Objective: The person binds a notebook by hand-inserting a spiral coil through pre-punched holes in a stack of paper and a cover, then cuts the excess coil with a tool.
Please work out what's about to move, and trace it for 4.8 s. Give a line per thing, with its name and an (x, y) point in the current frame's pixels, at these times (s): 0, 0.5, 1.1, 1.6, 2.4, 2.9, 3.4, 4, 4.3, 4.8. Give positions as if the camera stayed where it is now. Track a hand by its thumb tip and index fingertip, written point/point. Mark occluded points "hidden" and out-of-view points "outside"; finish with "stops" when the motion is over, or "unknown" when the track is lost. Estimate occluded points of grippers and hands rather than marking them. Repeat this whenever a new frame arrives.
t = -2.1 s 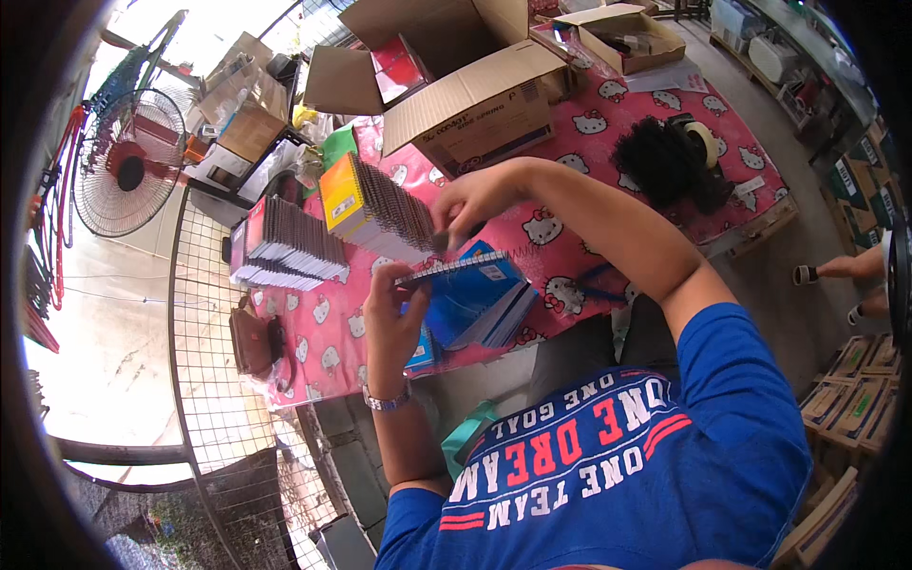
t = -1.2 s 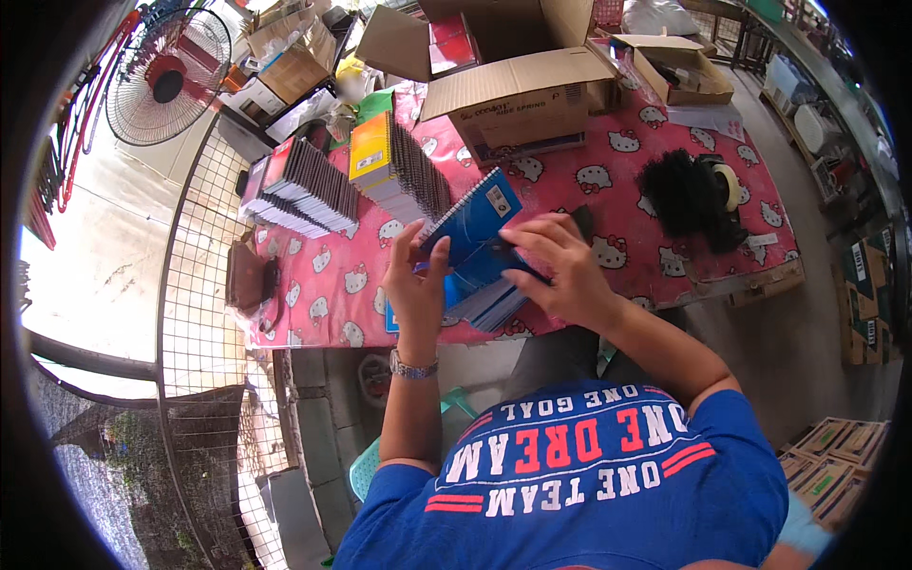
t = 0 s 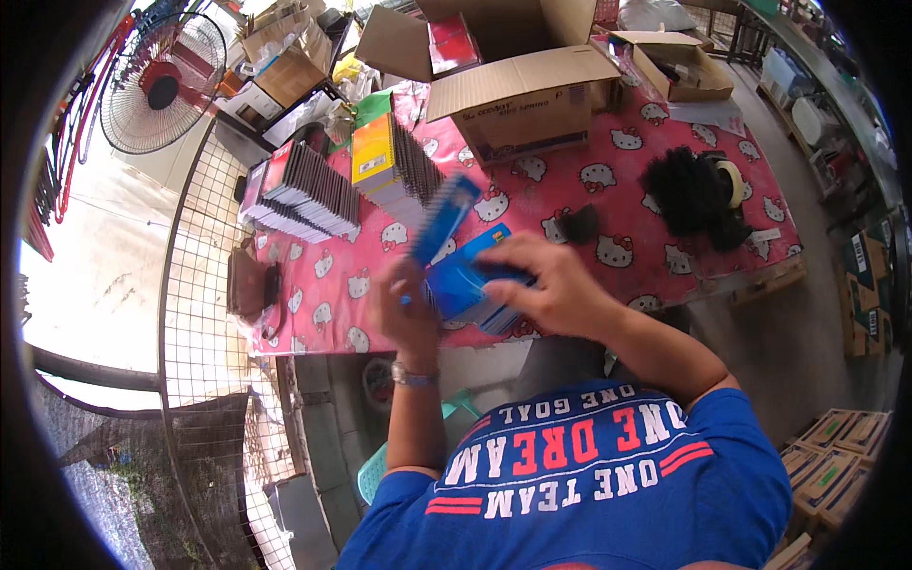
dark green rubber block: (579, 225) (579, 225) (579, 225) hidden hidden hidden (557, 221) (516, 210) (480, 221) (467, 207)
blue-handled cutting pliers: (502, 271) (614, 292) stops
blue notebook: (443, 222) (424, 290) stops
blue notebook: (465, 274) (465, 274) (483, 264) (489, 260) (499, 257) (509, 259) (492, 255) (484, 257) (480, 250) (485, 246)
black spiral coil: hidden hidden hidden (555, 222) (564, 228) (549, 243) (546, 251) (524, 245) (497, 237) (493, 234)
left hand: (406, 269)/(402, 265) (384, 321)/(374, 320) (500, 295)/(503, 279) (475, 249)/(477, 235) (488, 247)/(492, 233) (500, 260)/(505, 233) (489, 263)/(481, 241) (470, 257)/(460, 235) (453, 256)/(443, 238) (456, 250)/(444, 234)
right hand: (499, 285)/(492, 264) (621, 233)/(625, 226) (648, 191)/(649, 180) (533, 221)/(520, 211) (547, 234)/(539, 223) (541, 246)/(531, 219) (546, 227)/(555, 209) (523, 237)/(498, 231) (508, 230)/(484, 226) (495, 220)/(467, 220)

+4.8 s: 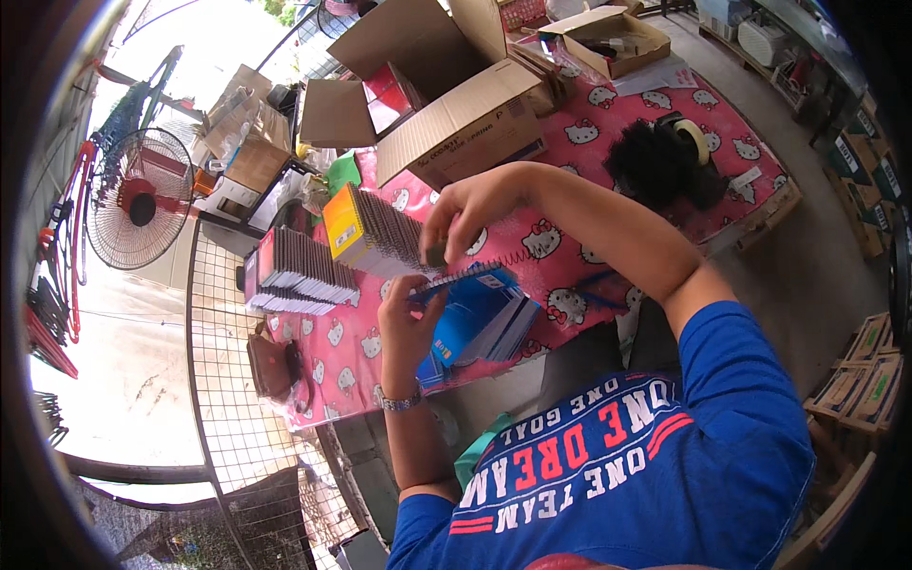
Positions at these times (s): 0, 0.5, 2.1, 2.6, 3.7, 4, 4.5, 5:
dark green rubber block: (435, 255) (561, 242) (569, 235) stops
blue-handled cutting pliers: (596, 288) (596, 288) (565, 272) (594, 301) stops
blue notebook: (463, 285) (450, 272) (368, 354) (431, 353) stops
stack of unbound blue notebooks: (475, 316) (475, 316) (475, 316) (475, 316) (460, 309) (456, 306) (457, 302) (507, 317)
blue notebook: hidden hidden hidden hidden hidden hidden (446, 295) (476, 300)
black spiral coil: (470, 271) (441, 252) hidden hidden hidden hidden hidden hidden
left hand: (440, 295)/(425, 283) (419, 287)/(417, 282) (358, 358)/(358, 346) (406, 293)/(409, 284) (440, 283)/(452, 274) (432, 283)/(444, 273) (421, 326)/(425, 314) (481, 332)/(481, 309)
right hand: (459, 262)/(437, 267) (565, 272)/(556, 230) (571, 283)/(564, 258) (542, 294)/(527, 266) (505, 293)/(472, 265) (508, 300)/(478, 261) (466, 290)/(482, 237) (504, 244)/(507, 222)

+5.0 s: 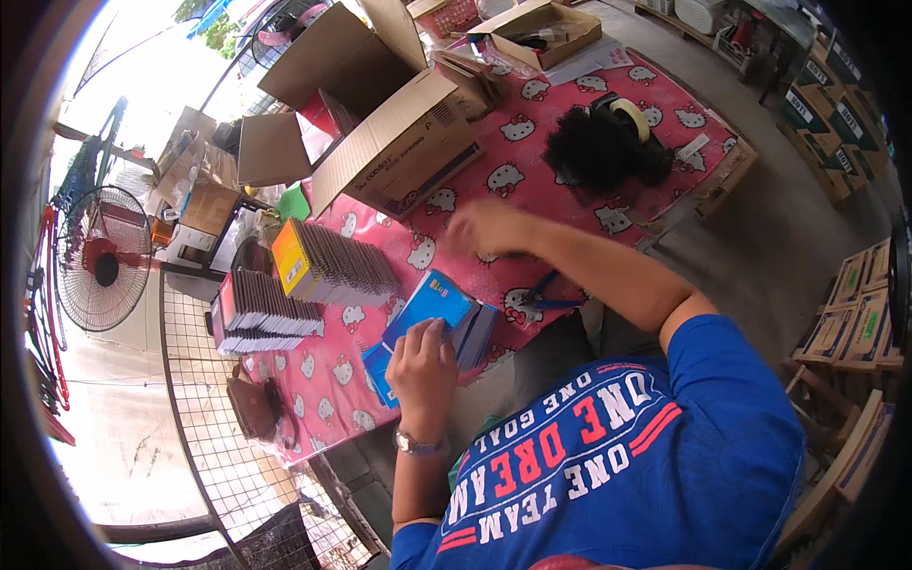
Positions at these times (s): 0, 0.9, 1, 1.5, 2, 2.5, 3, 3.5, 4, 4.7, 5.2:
dark green rubber block: (513, 233) (513, 233) (513, 233) (513, 233) (513, 233) (435, 264) (421, 275) (390, 281) (450, 218) (507, 237) (507, 237)
blue-handled cutting pliers: (547, 296) (547, 296) (547, 296) (547, 296) (547, 296) (547, 296) (547, 296) (547, 296) (547, 296) (457, 305) (397, 359)
blue notebook: (432, 311) (428, 306) (429, 307) (429, 308) (438, 304) (430, 315) (417, 312) (417, 307) (418, 308) (403, 304) (393, 291)
black spiral coil: hidden (470, 255) (466, 266) (467, 278) (485, 282) (468, 286) (431, 285) (431, 292) (418, 293) (400, 274) (397, 279)
left hand: (441, 343)/(438, 320) (421, 300)/(411, 290) (424, 302)/(412, 292) (432, 305)/(415, 291) (429, 311)/(419, 298) (427, 312)/(405, 305) (397, 322)/(379, 311) (395, 327)/(383, 313) (391, 321)/(375, 310) (387, 316)/(380, 308) (386, 327)/(381, 320)
right hand: (454, 250)/(456, 227) (456, 266)/(429, 261) (457, 272)/(430, 270) (459, 290)/(431, 280) (457, 256)/(449, 245) (443, 257)/(422, 266) (440, 277)/(405, 280) (408, 281)/(379, 289) (460, 242)/(453, 226) (492, 323)/(473, 275) (432, 356)/(408, 325)

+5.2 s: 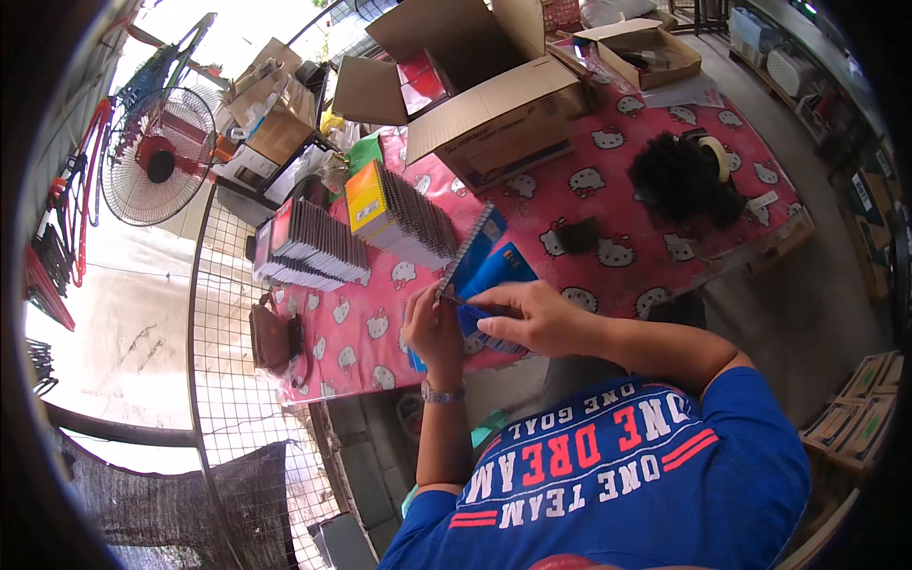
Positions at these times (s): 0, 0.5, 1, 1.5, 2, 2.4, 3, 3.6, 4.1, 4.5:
dark green rubber block: (579, 237) (579, 237) (579, 237) (579, 237) hidden hidden hidden (573, 237) (515, 249) (496, 249)
blue-handled cutting pliers: (484, 311) (585, 296) (610, 295) stops
blue notebook: (473, 254) (422, 337) (420, 330) stops
blue notebook: (499, 274) (499, 274) (511, 274) (510, 277) (509, 276) (514, 276) (517, 276) (527, 270) (498, 284) (493, 278)
black spiral coil: hidden hidden hidden hidden (547, 245) (547, 251) (534, 259) (561, 261) (517, 274) (496, 264)
left hand: (441, 292)/(439, 284) (406, 354)/(400, 352) (508, 301)/(500, 284) (475, 284)/(477, 268) (492, 272)/(490, 261) (494, 272)/(492, 260) (499, 271)/(494, 256) (508, 278)/(503, 260) (493, 286)/(477, 272) (470, 284)/(451, 271)
right hand: (485, 328)/(469, 294) (586, 306)/(583, 277) (639, 198)/(641, 194) (565, 212)/(545, 194) (529, 255)/(519, 248) (541, 258)/(527, 253) (535, 262)/(521, 248) (542, 218)/(542, 206) (525, 247)/(485, 237) (521, 260)/(487, 245)

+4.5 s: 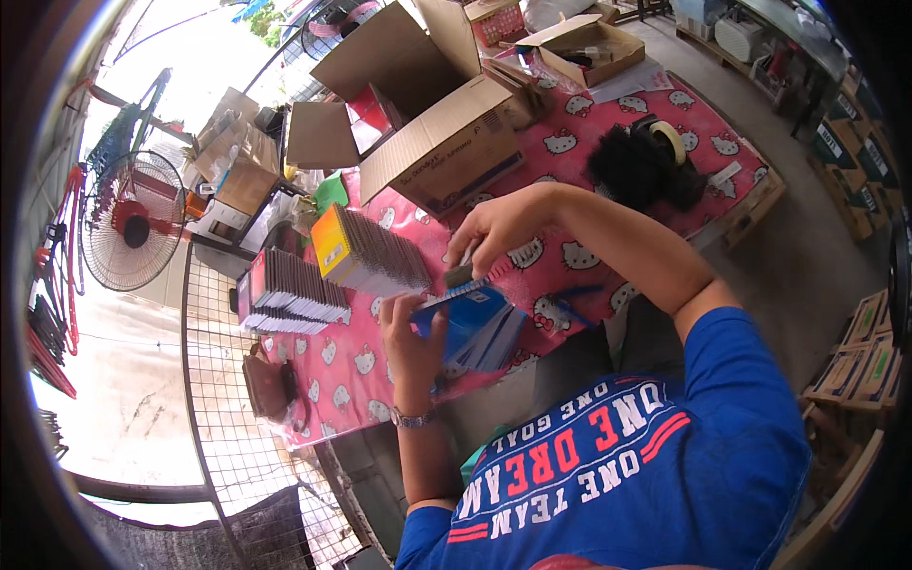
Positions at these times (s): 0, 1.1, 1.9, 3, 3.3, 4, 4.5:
dark green rubber block: (459, 275) (479, 225) (549, 244) (549, 244) (549, 244) hidden hidden
blue-handled cutting pliers: (573, 302) (573, 302) (463, 314) (575, 300) stops
blue notebook: (459, 305) (465, 299) (445, 288) (398, 373) stops
black spiral coil: (463, 289) (457, 283) (443, 270) hidden hidden hidden hidden
left hand: (442, 313)/(421, 302) (431, 306)/(418, 300) (427, 305)/(420, 298) (401, 344)/(399, 332) (425, 319)/(420, 304) (452, 295)/(447, 282) (467, 291)/(461, 279)
right hand: (484, 283)/(451, 272) (482, 257)/(474, 240) (487, 331)/(469, 294) (565, 251)/(566, 235) (608, 199)/(609, 193) (484, 273)/(473, 264) (494, 277)/(474, 270)

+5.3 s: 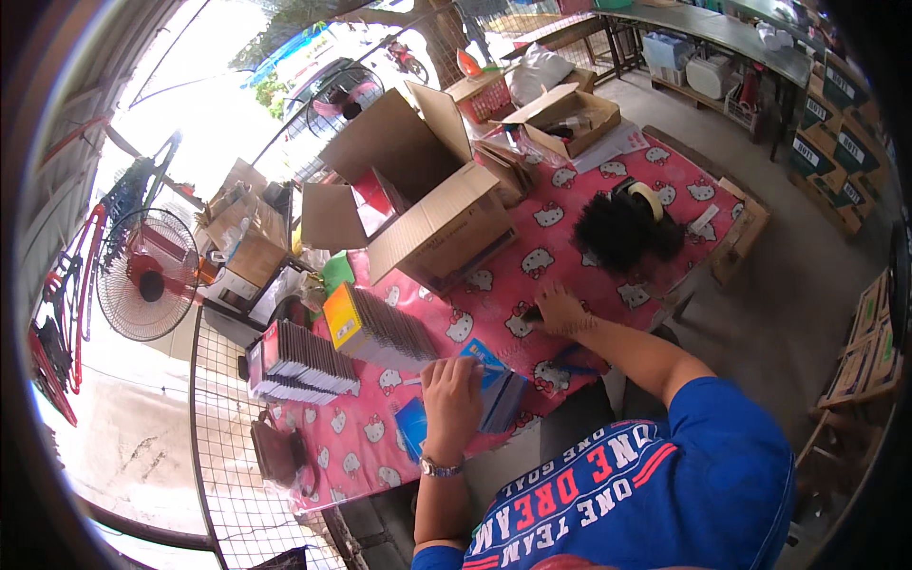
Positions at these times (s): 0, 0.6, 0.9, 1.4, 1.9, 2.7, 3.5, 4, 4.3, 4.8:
dark green rubber block: (533, 313) (478, 330) (474, 339) (451, 336) (490, 304) (536, 313) stops
blue-handled cutting pliers: (573, 361) (573, 361) (573, 361) (573, 361) (573, 361) (469, 391) (451, 407) (507, 334) (565, 366) (567, 359)
blue notebook: (476, 366) (476, 364) (468, 368) (466, 367) (466, 369) (465, 354) (415, 361) (382, 399) (419, 429) (420, 424)
black spiral coil: (520, 355) (500, 350) (483, 351) (468, 359) (455, 361) (452, 349) (409, 362) hidden hidden hidden
left hand: (477, 369)/(473, 359) (471, 371)/(455, 365) (468, 369)/(451, 361) (446, 376)/(429, 367) (441, 376)/(426, 369) (436, 384)/(430, 376) (415, 402)/(404, 396) (382, 430)/(381, 430) (413, 453)/(404, 458) (493, 394)/(486, 381)
right hand: (530, 323)/(535, 298) (495, 336)/(466, 339) (496, 336)/(457, 339) (480, 344)/(448, 340) (502, 326)/(494, 309) (485, 406)/(467, 371) (459, 422)/(442, 396) (512, 360)/(503, 334) (561, 349)/(559, 333) (586, 260)/(584, 256)

